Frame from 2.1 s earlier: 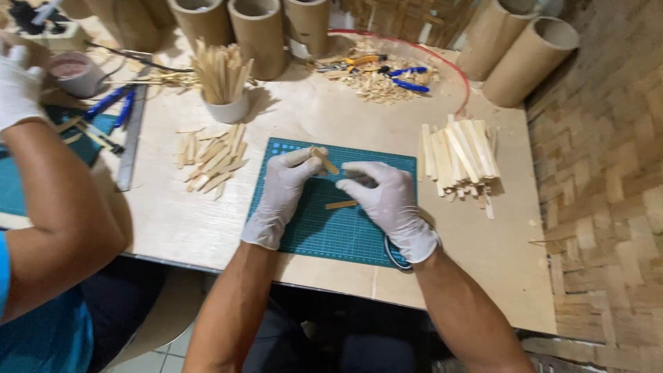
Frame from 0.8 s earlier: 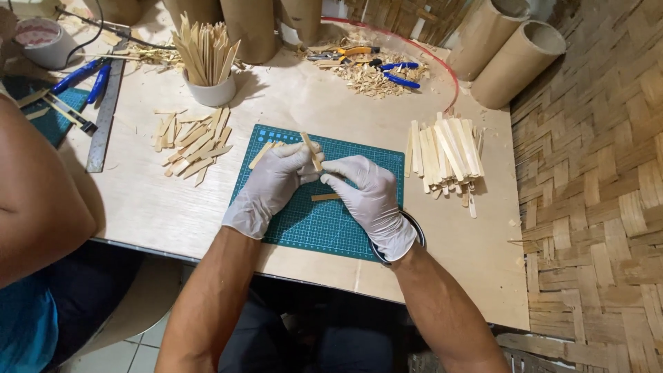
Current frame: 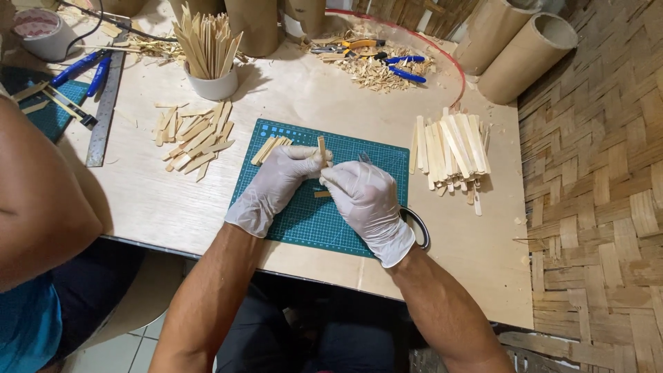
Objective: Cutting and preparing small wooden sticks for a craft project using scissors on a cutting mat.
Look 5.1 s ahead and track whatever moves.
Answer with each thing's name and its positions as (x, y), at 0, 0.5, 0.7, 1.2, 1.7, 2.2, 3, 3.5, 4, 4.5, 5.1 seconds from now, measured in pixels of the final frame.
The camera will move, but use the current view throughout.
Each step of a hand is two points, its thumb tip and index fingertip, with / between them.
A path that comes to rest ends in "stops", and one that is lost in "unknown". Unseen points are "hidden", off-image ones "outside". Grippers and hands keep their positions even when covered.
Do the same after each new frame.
black and white scissors: (399, 216) (399, 216) (399, 216) (399, 216) (399, 216) (377, 212) (369, 203) (321, 185) (338, 180) (342, 179) (346, 183)
short wooden template stick: (322, 159) (329, 165) (335, 178) (342, 172) (335, 161) (333, 160) (339, 170) (311, 150) (321, 152) (323, 153) (324, 157)
short wooden stick: (322, 151) (330, 173) (336, 186) (344, 177) (340, 155) (338, 154) (343, 168) (316, 148) (324, 151) stops
left hand: (329, 155)/(330, 156) (337, 169)/(339, 164) (348, 184)/(350, 177) (350, 168)/(355, 166) (340, 162)/(345, 158) (337, 162)/(344, 157) (339, 177)/(347, 168) (315, 152)/(315, 165) (321, 158)/(329, 151) (322, 158)/(330, 147) (323, 163)/(333, 154)
right hand: (326, 174)/(320, 173) (338, 164)/(336, 146) (337, 169)/(335, 160) (340, 161)/(341, 155) (368, 175)/(371, 169) (378, 239)/(399, 198) (375, 234)/(378, 195) (334, 208)/(337, 175) (342, 207)/(340, 174) (346, 209)/(344, 174) (344, 212)/(346, 182)

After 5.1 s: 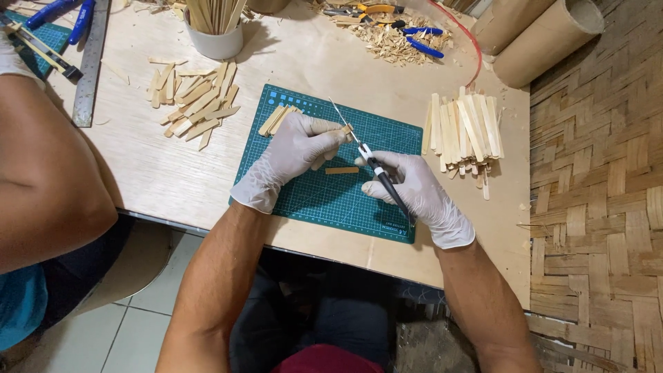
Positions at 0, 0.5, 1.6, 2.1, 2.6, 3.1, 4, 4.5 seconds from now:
black and white scissors: (371, 161) (384, 162) (399, 144) (404, 163) (436, 194) stops
short wooden template stick: (344, 132) (346, 134) (349, 132) (340, 111) (324, 99) (349, 121) (351, 141) (349, 140)
short wooden stick: (347, 130) (349, 133) (352, 131) (344, 112) (328, 98) (350, 118) (358, 141) (355, 139)
short wooden stick: (342, 170) (342, 170) (342, 170) (342, 170) (338, 170) (363, 127) (357, 142) (353, 141)
left hand: (343, 138)/(353, 129) (347, 142)/(355, 135) (348, 140)/(356, 131) (342, 117)/(341, 107) (330, 108)/(327, 97) (357, 129)/(349, 108) (355, 147)/(358, 141) (352, 146)/(353, 140)
right hand: (361, 191)/(362, 159) (361, 192)/(364, 159) (368, 169)/(375, 145) (384, 193)/(397, 160) (344, 172)/(342, 166) (361, 140)/(364, 131) (360, 145)/(364, 135) (357, 139)/(361, 133)

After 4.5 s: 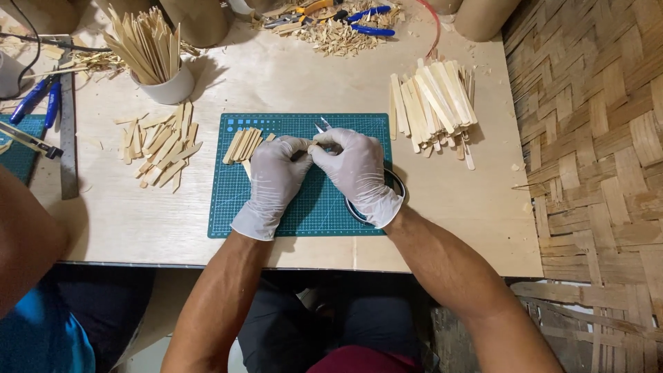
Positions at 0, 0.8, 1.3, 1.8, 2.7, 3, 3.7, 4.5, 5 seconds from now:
short wooden template stick: (311, 146) (312, 145) (313, 146) (313, 144) (308, 139) (236, 117) (209, 114) (324, 109) (316, 115)
short wooden stick: (313, 145) (315, 144) (316, 145) (316, 143) (317, 141) (316, 143) (260, 167) stops
short wooden stick: (315, 146) (314, 145) (315, 146) (316, 144) (318, 142) (317, 146) (266, 169) hidden hidden
left hand: (316, 151)/(315, 145) (315, 152)/(314, 144) (315, 153)/(315, 146) (315, 149)/(312, 142) (315, 142)/(311, 131) (235, 113)/(232, 103) (201, 111)/(207, 105) (329, 109)/(333, 105) (318, 111)/(323, 111)
right hand: (310, 145)/(314, 139) (318, 160)/(308, 118) (315, 162)/(311, 117) (323, 156)/(316, 135) (307, 154)/(315, 136) (315, 157)/(317, 142) (266, 169)/(267, 152) (441, 110)/(442, 105) (440, 111)/(439, 108)

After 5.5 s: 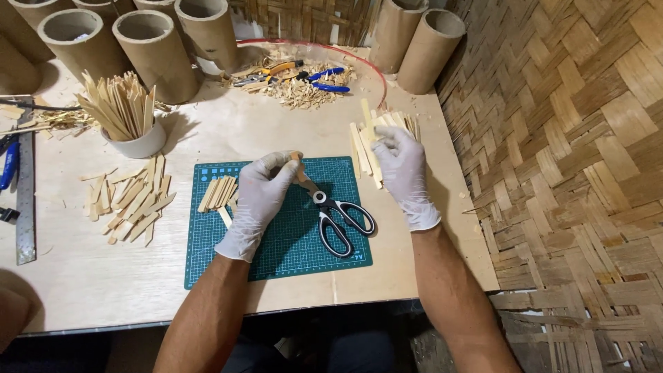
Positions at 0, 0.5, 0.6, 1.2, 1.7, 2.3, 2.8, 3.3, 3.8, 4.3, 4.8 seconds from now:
short wooden template stick: (297, 166) (314, 175) (313, 175) (300, 174) (287, 211) (291, 214) (274, 211) (275, 210) (277, 211) (283, 198) (273, 210)
long wooden popsicle stick: (369, 122) (316, 156) (313, 158) (295, 159) (282, 202) (286, 205) (250, 198) (249, 197) (259, 197) (271, 180) (269, 188)
left hand: (300, 163)/(302, 159) (318, 176)/(313, 166) (318, 175)/(313, 163) (307, 177)/(303, 170) (298, 212)/(292, 205) (298, 216)/(292, 212) (275, 204)/(274, 213) (267, 205)/(266, 199) (283, 211)/(280, 204) (288, 199)/(290, 195) (272, 208)/(279, 204)
right hand: (378, 142)/(378, 126) (319, 172)/(320, 166) (317, 175)/(315, 167) (301, 187)/(307, 179) (286, 217)/(292, 210) (287, 223)/(300, 220) (294, 222)/(289, 206) (285, 215)/(286, 214) (287, 218)/(285, 211) (289, 209)/(289, 205) (331, 228)/(338, 220)

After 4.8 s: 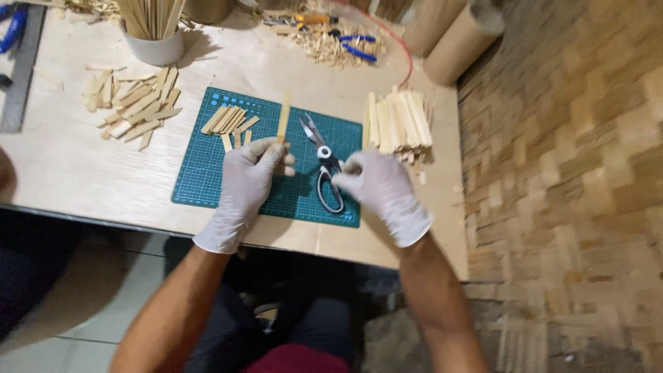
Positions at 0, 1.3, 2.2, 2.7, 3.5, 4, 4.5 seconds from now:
black and white scissors: (328, 162) (371, 210) (323, 196) (321, 197) (327, 203) (328, 198) (337, 192)
short wooden template stick: (281, 147) (289, 163) (296, 169) (299, 171) (304, 172) (308, 176) (302, 152)
long wooden popsicle stick: (283, 124) (304, 149) (311, 159) (313, 162) (319, 165) (323, 171) (304, 152)
left hand: (281, 144)/(288, 143) (290, 167)/(298, 167) (294, 174)/(303, 171) (297, 177)/(306, 174) (305, 178)/(309, 174) (308, 181)/(312, 182) (306, 156)/(311, 155)
right hand: (333, 179)/(340, 175) (355, 236)/(362, 208) (316, 219)/(315, 200) (314, 218)/(312, 206) (313, 221)/(317, 223) (312, 211)/(316, 219) (327, 207)/(345, 196)

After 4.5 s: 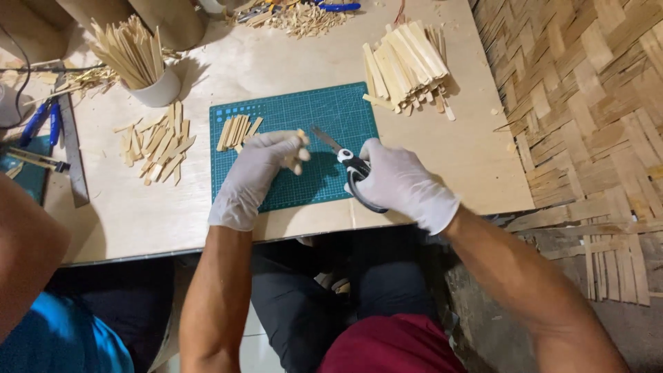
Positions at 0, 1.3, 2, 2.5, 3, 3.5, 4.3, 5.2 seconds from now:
black and white scissors: (351, 163) (327, 161) stops
short wooden template stick: (301, 137) (321, 95) (324, 96) (326, 102) (320, 97) (326, 106) (324, 106) (293, 84)
long wooden popsicle stick: (302, 136) (321, 92) (325, 94) (326, 100) (321, 95) (327, 105) stops
round-ended wooden stick offcut: (379, 103) (355, 62) (322, 87) (325, 94) (320, 91) (326, 102) (323, 102) (294, 81)
left hand: (305, 139)/(312, 136) (329, 94)/(320, 86) (329, 101)/(323, 88) (330, 104)/(324, 98) (326, 100)/(319, 99) (323, 112)/(324, 101) (328, 113)/(328, 102) (292, 80)/(284, 71)
right hand: (345, 181)/(362, 163) (354, 71)/(349, 59) (329, 86)/(320, 80) (328, 91)/(319, 87) (321, 109)/(323, 95) (319, 116)/(324, 105) (319, 118)/(320, 104) (322, 109)/(328, 97)

